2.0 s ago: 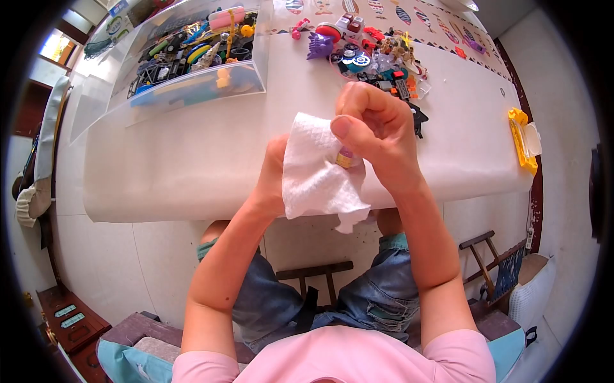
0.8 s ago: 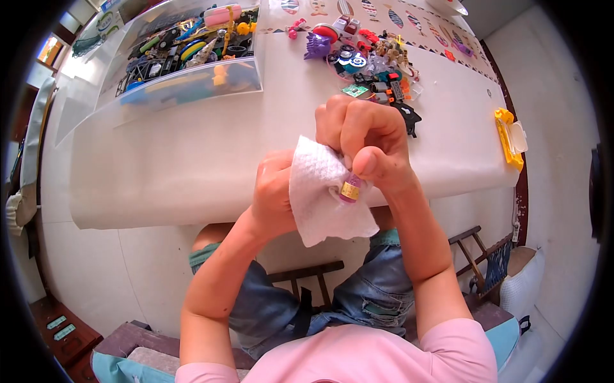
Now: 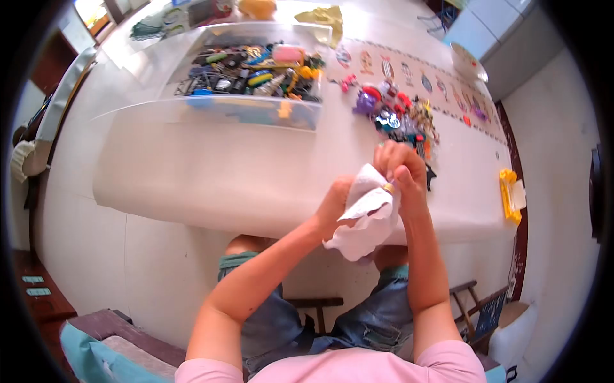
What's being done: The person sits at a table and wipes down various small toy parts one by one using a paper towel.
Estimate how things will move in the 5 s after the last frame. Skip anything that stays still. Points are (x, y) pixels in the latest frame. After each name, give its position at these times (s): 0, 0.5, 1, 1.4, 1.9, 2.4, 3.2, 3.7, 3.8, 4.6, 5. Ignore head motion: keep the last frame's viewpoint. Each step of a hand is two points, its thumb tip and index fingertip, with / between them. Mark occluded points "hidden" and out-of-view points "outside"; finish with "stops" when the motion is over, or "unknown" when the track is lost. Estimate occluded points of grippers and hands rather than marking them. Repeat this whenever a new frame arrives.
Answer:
white paper towel: (365, 215) (349, 184) (345, 175) (303, 148) (336, 152) (336, 155) (336, 153) (339, 153) (342, 153) (353, 161) (353, 159)
small purple and yellow toy part: (389, 187) (325, 35) hidden hidden hidden hidden hidden hidden hidden hidden hidden
circuit board with motor and wires: hidden hidden hidden (384, 149) (402, 137) (458, 99) (381, 133) (381, 147) (384, 150) (396, 155) (394, 156)
left hand: (379, 204)/(380, 199) (358, 161)/(362, 171) (348, 165)/(354, 162) (297, 128)/(311, 131) (334, 134)/(342, 140) (337, 138)/(344, 145) (355, 165)/(357, 135) (358, 163)/(359, 144) (361, 163)/(365, 146) (366, 163)/(370, 148) (368, 162)/(370, 144)
right hand: (399, 173)/(393, 178) (330, 27)/(332, 28) (370, 67)/(372, 65) (389, 143)/(394, 141) (413, 126)/(412, 123) (467, 85)/(467, 82) (406, 110)/(395, 110) (404, 135)/(395, 129) (406, 140)/(397, 134) (417, 147)/(406, 143) (413, 146)/(402, 141)

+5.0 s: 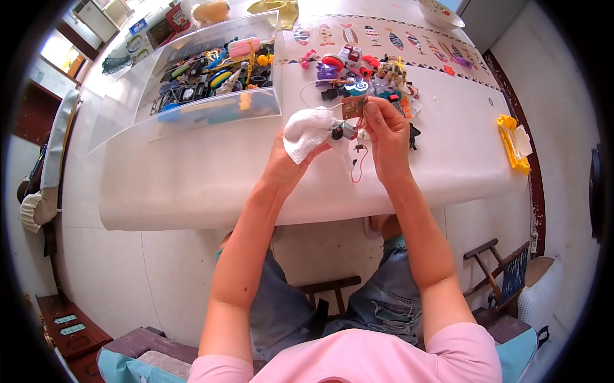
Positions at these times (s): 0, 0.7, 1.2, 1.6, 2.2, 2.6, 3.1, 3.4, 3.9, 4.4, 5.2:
white paper towel: (308, 132) (300, 116) (316, 130) (321, 147) (330, 150) (321, 147) (318, 142) (318, 141) (300, 135) (286, 139) (276, 128)
circuit board with motor and wires: (350, 119) (348, 116) (353, 114) (348, 120) (353, 113) (342, 124) (342, 122) (341, 123) (331, 124) (197, 4) hidden
left hand: (322, 131)/(325, 113) (309, 121)/(313, 113) (335, 133)/(335, 124) (337, 138)/(336, 130) (328, 145)/(336, 131) (330, 141)/(337, 128) (336, 144)/(337, 126) (337, 147)/(337, 125) (318, 139)/(319, 123) (272, 125)/(279, 118) (269, 133)/(272, 113)
right hand: (370, 103)/(359, 101) (370, 102)/(359, 102) (376, 101)/(363, 99) (368, 103)/(354, 102) (376, 99)/(362, 99) (362, 107)/(349, 106) (362, 108)/(350, 107) (361, 109)/(348, 108) (347, 103)/(340, 100) outside (276, 12)/(270, 13)

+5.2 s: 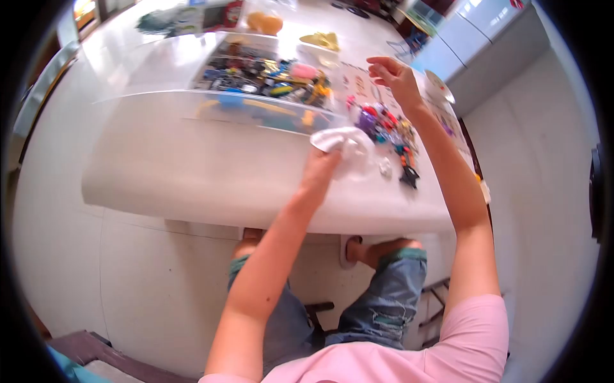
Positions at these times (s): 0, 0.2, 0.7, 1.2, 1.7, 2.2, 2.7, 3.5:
white paper towel: (347, 148) (353, 154) (358, 154) (347, 144) (362, 154) (368, 161) (374, 146) (356, 155)
small white plastic toy part: (386, 168) (386, 168) (386, 168) (384, 166) (385, 152) (385, 165) (392, 155) hidden
left hand: (342, 151)/(346, 137) (347, 151)/(352, 137) (354, 148)/(356, 138) (339, 137)/(342, 130) (370, 154)/(367, 153) (384, 164)/(382, 159) (376, 154)/(378, 147) (372, 156)/(373, 149)
right hand: (375, 66)/(367, 62) (416, 127)/(411, 125) (402, 156)/(409, 145) (384, 170)/(386, 158) (401, 155)/(389, 140) (390, 172)/(391, 154) (400, 162)/(400, 145) (383, 169)/(388, 152)

